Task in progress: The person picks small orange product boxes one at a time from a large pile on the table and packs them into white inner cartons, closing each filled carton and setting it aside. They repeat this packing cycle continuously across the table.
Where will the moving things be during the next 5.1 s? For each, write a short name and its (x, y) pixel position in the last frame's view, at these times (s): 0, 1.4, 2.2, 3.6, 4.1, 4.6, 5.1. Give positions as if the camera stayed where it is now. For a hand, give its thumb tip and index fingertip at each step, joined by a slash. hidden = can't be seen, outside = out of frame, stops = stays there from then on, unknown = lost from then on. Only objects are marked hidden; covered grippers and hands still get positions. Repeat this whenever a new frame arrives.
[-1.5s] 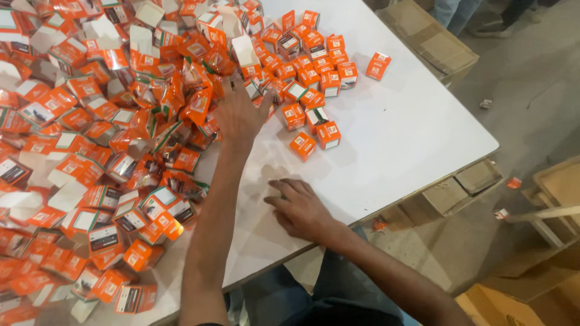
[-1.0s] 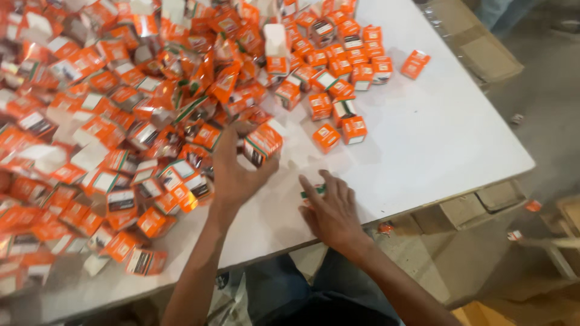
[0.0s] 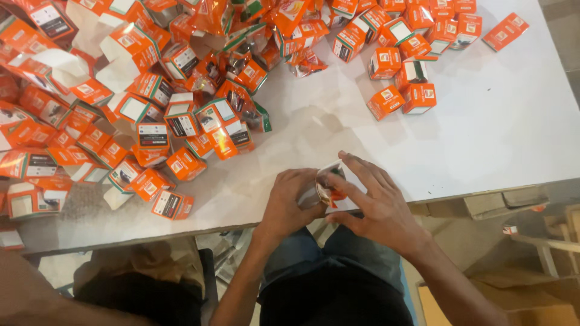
small orange carton: (335, 187) (325, 177) (331, 186) (359, 96) stops
small orange carton: hidden hidden hidden hidden hidden (323, 132) (342, 181)
small orange carton: hidden hidden hidden hidden hidden (414, 102) (416, 138)
orange and green plastic packet: (251, 112) (251, 112) (251, 112) (285, 112) (355, 169) (376, 170) (350, 172)
left hand: (322, 205)/(319, 173) (322, 199)/(318, 169) (323, 190)/(324, 183) (274, 116)/(276, 106) (325, 47)/(339, 26) (329, 154)/(332, 134) (344, 203)/(330, 143)
right hand: (331, 208)/(328, 172) (333, 194)/(329, 168) (335, 198)/(332, 177) (294, 161)/(302, 112) (347, 173)/(345, 154) (363, 165)/(350, 158) (359, 198)/(351, 168)

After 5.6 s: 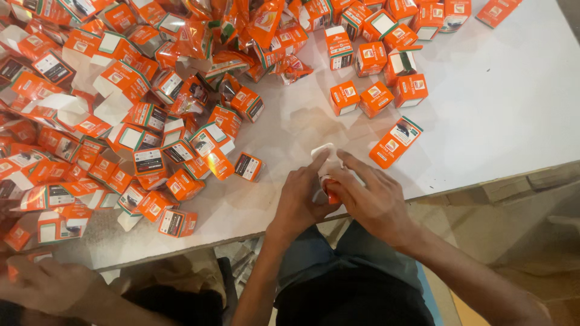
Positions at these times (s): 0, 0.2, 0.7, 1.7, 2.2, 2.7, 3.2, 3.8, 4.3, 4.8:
small orange carton: (330, 181) (333, 179) (325, 179) (322, 172) (323, 177) (322, 176) (323, 182) (320, 187) (317, 193) (319, 196)
left hand: (340, 205)/(325, 150) (341, 202)/(327, 151) (327, 188)/(305, 166) (327, 190)/(313, 160) (329, 191)/(319, 164) (317, 192)/(313, 178) (313, 189)/(316, 180) (313, 191)/(310, 183) (312, 199)/(309, 185) (317, 197)/(318, 183)
right hand: (328, 185)/(332, 168) (329, 213)/(332, 183) (331, 205)/(336, 166) (333, 192)/(327, 171) (333, 193)/(327, 176) (327, 196)/(328, 176) (329, 197)/(327, 176) (327, 202)/(324, 180) (323, 205)/(322, 185) (325, 208)/(323, 183)

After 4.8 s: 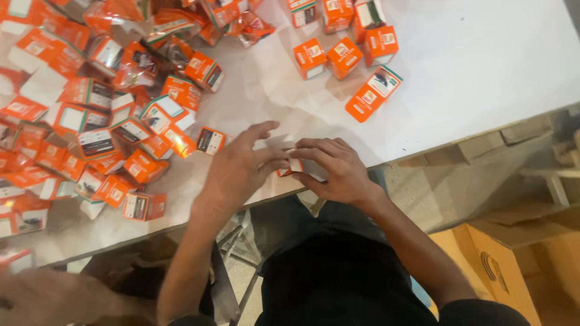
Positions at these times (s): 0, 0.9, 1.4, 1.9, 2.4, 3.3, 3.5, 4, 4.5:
small orange carton: (289, 165) (290, 163) (289, 160) (294, 152) (319, 55) hidden hidden hidden hidden
small orange carton: (373, 93) (373, 93) (373, 93) (373, 93) (373, 93) (445, 68) (462, 75) (243, 214) (259, 167)
small orange carton: hidden (168, 92) (168, 92) (168, 92) (168, 92) (168, 92) (168, 92) (168, 92) (235, 57)
small orange carton: (169, 126) (169, 126) (169, 126) (169, 126) (209, 139) (192, 118) stops
small orange carton: hidden hidden hidden hidden hidden hidden hidden (207, 151) (304, 76)
small orange carton: (211, 141) (211, 141) (211, 141) (211, 141) (285, 113) hidden hidden hidden hidden
small orange carton: (344, 56) (344, 56) (344, 56) (344, 56) (344, 56) outside stops
small orange carton: (381, 44) (381, 44) (381, 44) (381, 44) (381, 44) (406, 13) stops
left hand: (287, 167)/(287, 151) (290, 179)/(288, 167) (292, 177)/(289, 167) (274, 173)/(272, 156) (300, 149)/(276, 95) (398, 2)/outside (386, 69)/outside (273, 216)/(244, 196) (278, 173)/(254, 152)
right hand: (297, 177)/(292, 152) (307, 172)/(301, 155) (302, 171)/(298, 164) (308, 166)/(301, 160) (399, 85)/(424, 35) (423, 86)/(456, 51) (463, 71)/(461, 54) (247, 179)/(229, 120) (307, 94)/(296, 71)

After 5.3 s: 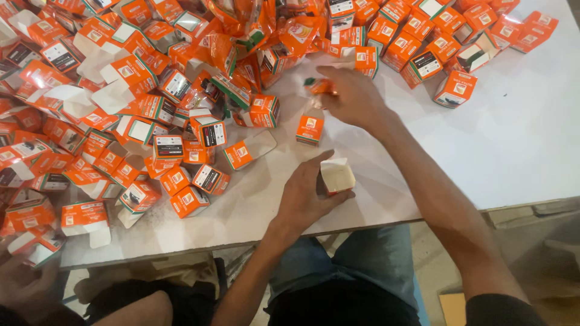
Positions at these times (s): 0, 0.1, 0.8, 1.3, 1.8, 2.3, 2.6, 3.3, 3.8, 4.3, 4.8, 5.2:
small orange carton: (337, 177) (343, 176) (355, 189) (348, 188) (346, 188) (345, 185) (347, 189) (350, 189) (356, 187) (403, 88) stops
small orange carton: (310, 127) (310, 127) (310, 127) (310, 127) (310, 127) (310, 127) (310, 127) (310, 127) (310, 127) (288, 167) (308, 198) (353, 203)
orange and green plastic packet: (319, 87) (359, 78) (356, 194) (346, 188) (345, 187) hidden hidden hidden hidden hidden hidden hidden
orange and green plastic packet: hidden hidden hidden hidden hidden hidden hidden hidden hidden (290, 36) (435, 149) (400, 215)
left hand: (353, 193)/(333, 152) (356, 194)/(335, 149) (360, 207)/(348, 167) (360, 203)/(349, 164) (349, 191)/(328, 167) (335, 203)/(342, 178) (343, 197)/(348, 188) (345, 205)/(343, 197) (341, 212)/(334, 185) (301, 180)/(290, 180) (318, 208)/(312, 181) (353, 214)/(345, 179)
right hand: (317, 100)/(319, 66) (355, 87)/(358, 59) (365, 204)/(364, 183) (354, 194)/(354, 176) (349, 219)/(353, 175) (354, 204)/(350, 183) (356, 204)/(351, 188) (354, 201)/(351, 192) (362, 201)/(357, 190) (305, 45)/(291, 12) (437, 144)/(433, 124) (434, 186)/(410, 217)

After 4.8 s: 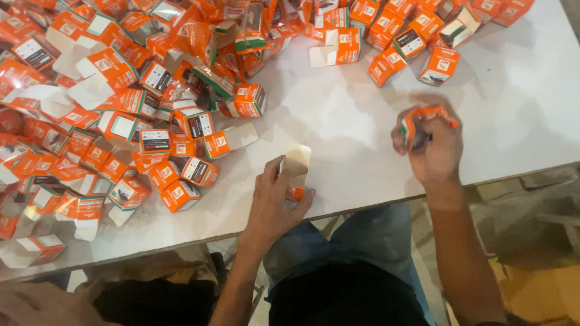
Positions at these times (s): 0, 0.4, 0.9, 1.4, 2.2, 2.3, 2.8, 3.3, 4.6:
small orange carton: (295, 179) (336, 181) (342, 187) (334, 182) (337, 178) (336, 178) (341, 185) (337, 187) (416, 75)
small orange carton: (218, 143) (218, 143) (218, 143) (218, 143) (218, 143) (218, 143) (218, 143) (218, 143) (234, 153)
orange and green plastic packet: (421, 127) (389, 194) (347, 188) (336, 186) hidden hidden hidden hidden hidden
left hand: (310, 193)/(302, 166) (344, 196)/(334, 162) (352, 204)/(340, 165) (347, 196)/(322, 165) (337, 197)/(337, 175) (334, 199)/(335, 177) (334, 203)/(339, 182) (336, 207)/(334, 190) (248, 158)/(239, 162)
right hand: (423, 121)/(418, 101) (421, 163)/(400, 196) (357, 197)/(349, 175) (344, 182)/(339, 171) (346, 204)/(345, 178) (347, 203)/(342, 179) (350, 202)/(347, 192) (344, 201)/(341, 188) (312, 84)/(337, 25)

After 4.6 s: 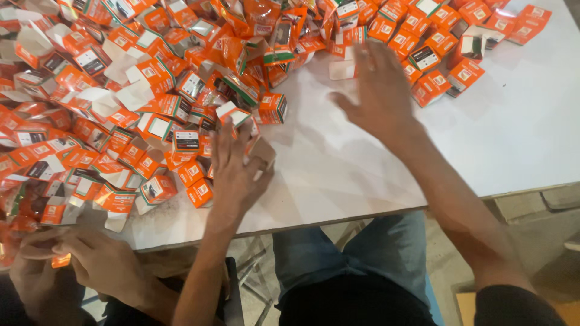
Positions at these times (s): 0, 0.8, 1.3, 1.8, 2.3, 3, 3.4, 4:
small orange carton: (256, 156) (315, 208) (357, 193) (360, 197) (358, 199) (367, 197) (363, 189) (356, 187)
orange and green plastic packet: hidden (404, 79) (395, 204) (370, 198) (364, 197) (368, 201) (366, 191) (356, 188)
left hand: (268, 162)/(260, 166) (337, 215)/(325, 201) (364, 215)/(353, 167) (367, 212)/(356, 168) (373, 220)/(365, 173) (366, 215)/(370, 175) (364, 211)/(363, 171) (366, 201)/(342, 173)
right hand: (332, 95)/(357, 43) (406, 63)/(403, 50) (386, 187)/(385, 186) (366, 207)/(367, 178) (377, 199)/(374, 188) (376, 214)/(370, 189) (366, 221)/(365, 191) (371, 205)/(375, 181)

